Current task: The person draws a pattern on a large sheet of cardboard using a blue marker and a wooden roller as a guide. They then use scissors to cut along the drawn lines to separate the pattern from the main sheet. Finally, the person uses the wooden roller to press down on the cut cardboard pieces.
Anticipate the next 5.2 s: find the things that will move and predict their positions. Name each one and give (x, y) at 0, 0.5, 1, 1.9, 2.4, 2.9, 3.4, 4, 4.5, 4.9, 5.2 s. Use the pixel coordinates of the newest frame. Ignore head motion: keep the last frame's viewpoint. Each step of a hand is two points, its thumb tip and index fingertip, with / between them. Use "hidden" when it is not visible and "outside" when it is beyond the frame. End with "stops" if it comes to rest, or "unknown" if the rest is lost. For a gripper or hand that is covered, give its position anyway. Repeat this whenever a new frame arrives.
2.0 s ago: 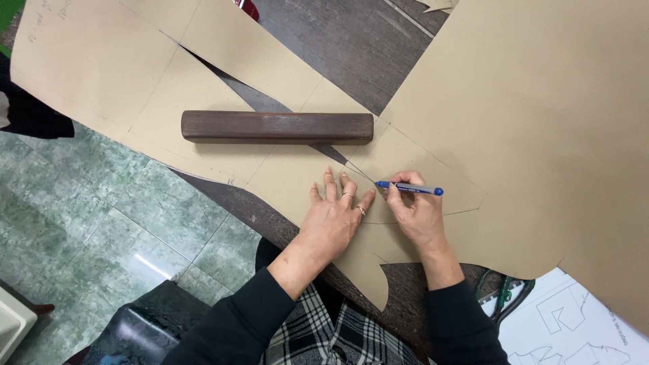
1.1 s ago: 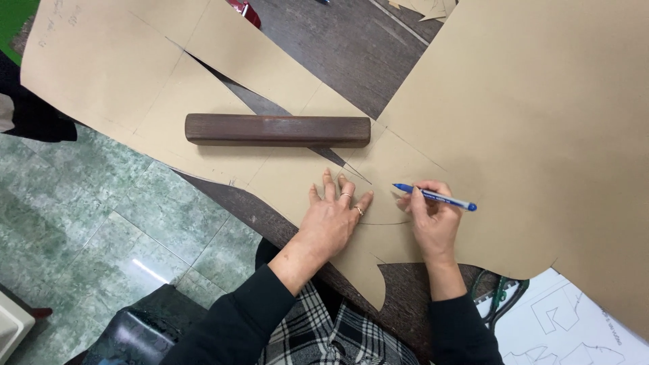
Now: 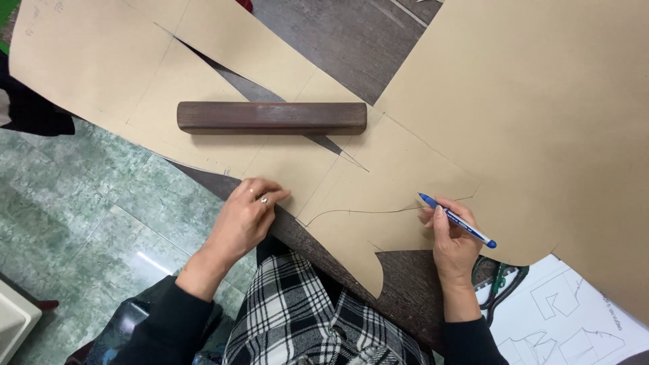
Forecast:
blue and silver marker pen: (457, 220) (475, 226) (511, 245) (486, 255) (454, 244) (417, 217) stops
left hand: (270, 206)/(286, 196) (278, 213)/(295, 202) (285, 195)/(304, 183) (280, 139)/(300, 98) (290, 135)/(300, 95) (285, 142)/(296, 101) (282, 142)/(297, 98) (273, 140)/(295, 101) (279, 141)/(296, 101) stops
right hand: (439, 207)/(437, 198) (457, 212)/(456, 204) (494, 228)/(493, 220) (476, 239)/(478, 229) (446, 227)/(449, 219) (412, 207)/(418, 190) (411, 207)/(414, 194) stops

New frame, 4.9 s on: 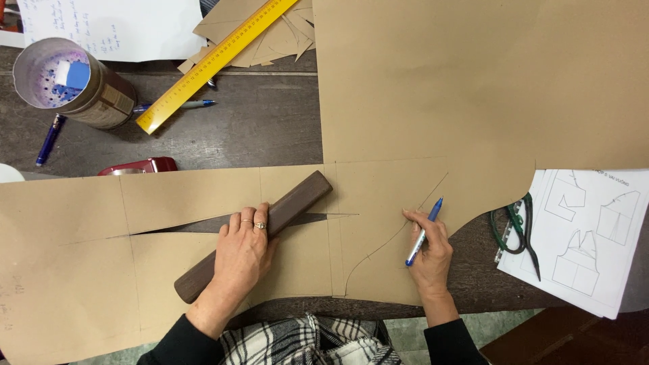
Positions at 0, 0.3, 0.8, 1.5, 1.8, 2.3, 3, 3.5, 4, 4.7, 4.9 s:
blue and silver marker pen: (424, 232) (424, 232) (423, 232) (425, 230) (426, 229) (428, 225) (285, 143) (281, 130) stops
dark wooden bar: (253, 236) (253, 234) (267, 126) (266, 108) stops
cardboard pattern piece with dart slit: (165, 253) (165, 253) (165, 253) (165, 253) (165, 253) (165, 253) (165, 253) (165, 253) (165, 253) (165, 253) (187, 257)
left hand: (276, 244)/(264, 205) (274, 244)/(265, 206) (281, 146)/(288, 110) (289, 138)/(296, 97) (318, 223)/(317, 185) (329, 226)/(331, 193) (325, 228)/(321, 200) (326, 228)/(327, 197) (328, 225)/(331, 195) (323, 224)/(320, 193) (308, 225)/(301, 194)
right hand: (415, 223)/(408, 214) (416, 223)/(408, 215) (416, 222)/(407, 213) (417, 221)/(409, 210) (417, 220)/(409, 210) (419, 216)/(413, 206) (286, 149)/(289, 138) (383, 159)/(384, 144) (512, 226)/(526, 207) (515, 234)/(527, 207) (517, 234)/(529, 209)

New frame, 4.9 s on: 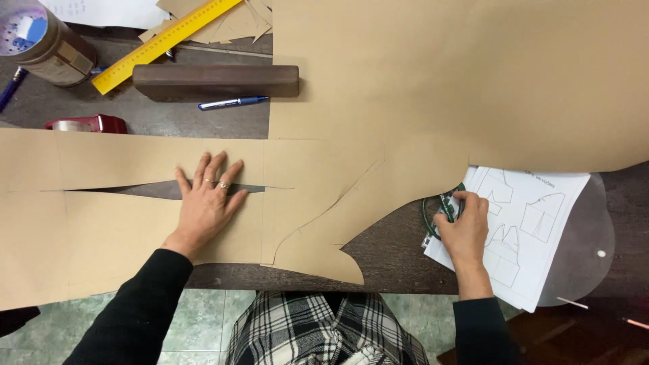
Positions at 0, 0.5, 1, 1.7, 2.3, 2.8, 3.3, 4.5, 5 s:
green-handled scissors: (447, 208) (483, 227) (507, 245) (504, 289) (321, 279) (310, 344) (297, 358) (241, 302) (250, 295)
cardboard pattern piece with dart slit: (130, 216) (121, 226) (126, 225) (117, 224) (117, 224) (117, 224) (117, 224) (92, 236) (84, 235)
left hand: (247, 193)/(242, 163) (227, 192)/(219, 164) (227, 191)/(217, 163) (227, 189)/(216, 161) (227, 197)/(215, 158) (225, 193)/(219, 159) (224, 193)/(220, 160) (203, 190)/(196, 158) (202, 188)/(205, 158)
right hand: (443, 220)/(456, 197) (476, 263)/(495, 242) (484, 278)/(519, 259) (479, 325)/(498, 304) (313, 295)/(319, 284) (318, 346)/(297, 353) outside (239, 321)/(236, 317) (249, 308)/(247, 305)

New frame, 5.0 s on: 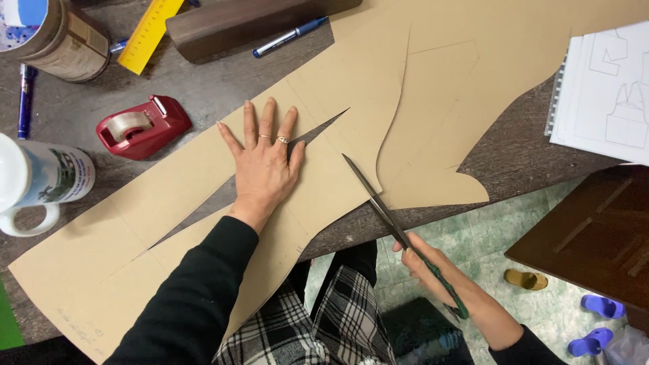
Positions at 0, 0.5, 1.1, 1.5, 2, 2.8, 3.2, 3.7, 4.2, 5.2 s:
green-handled scissors: (403, 237) (402, 237) (405, 240) (405, 241) (405, 244) (405, 244) (405, 243) (406, 245) (406, 245) (396, 226)
left hand: (303, 145)/(294, 110) (303, 144)/(293, 109) (312, 147)/(293, 108) (317, 155)/(294, 107) stops
right hand: (406, 250)/(389, 251) (408, 247)/(393, 254) (410, 253)/(393, 248) (410, 255)/(394, 255) (416, 244)/(395, 258) (402, 259)/(398, 265) (400, 256)/(399, 267) (401, 258)/(393, 259) (398, 257)/(389, 257) (396, 240)/(404, 224)

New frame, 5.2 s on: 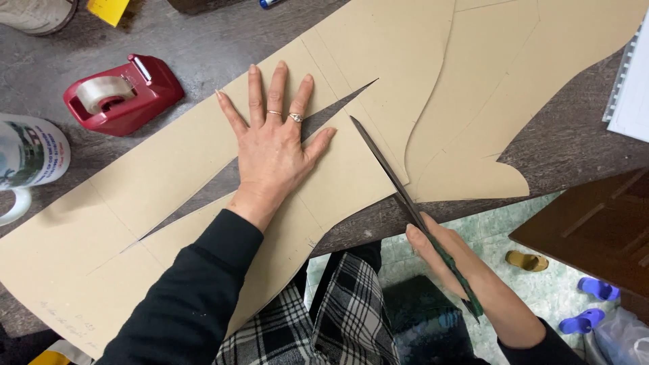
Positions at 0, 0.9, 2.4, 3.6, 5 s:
green-handled scissors: (417, 218) (413, 213) (412, 203) (406, 193) (394, 184)
cardboard pattern piece with dart slit: (196, 225) (195, 226) (175, 189) (178, 181) (179, 217)
left hand: (333, 131)/(309, 76) (333, 130)/(310, 76) (312, 88)/(307, 55) (286, 132)/(313, 68) (301, 107)/(302, 66)
right hand: (419, 236)/(424, 215) (418, 239)/(419, 206) (422, 204)/(401, 235) (409, 197)/(396, 226) (384, 194)/(387, 212)

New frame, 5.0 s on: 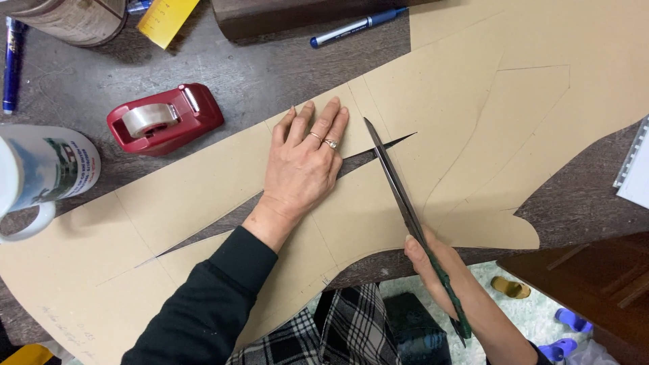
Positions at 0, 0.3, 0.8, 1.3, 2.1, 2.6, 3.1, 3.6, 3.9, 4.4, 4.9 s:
green-handled scissors: (416, 229) (415, 229) (415, 229) (417, 228) (415, 227) (415, 227) (414, 227) (415, 226) (415, 227) (416, 227) (410, 214)
right hand: (407, 239)/(405, 254) (406, 240)/(394, 237) (405, 239)/(400, 249) (408, 238)/(406, 254) (407, 242)/(393, 231) (410, 245)/(402, 220) (405, 238)/(395, 242) (404, 237)/(406, 257) (405, 235)/(410, 256) (405, 237)/(415, 257) (399, 222)/(410, 243)

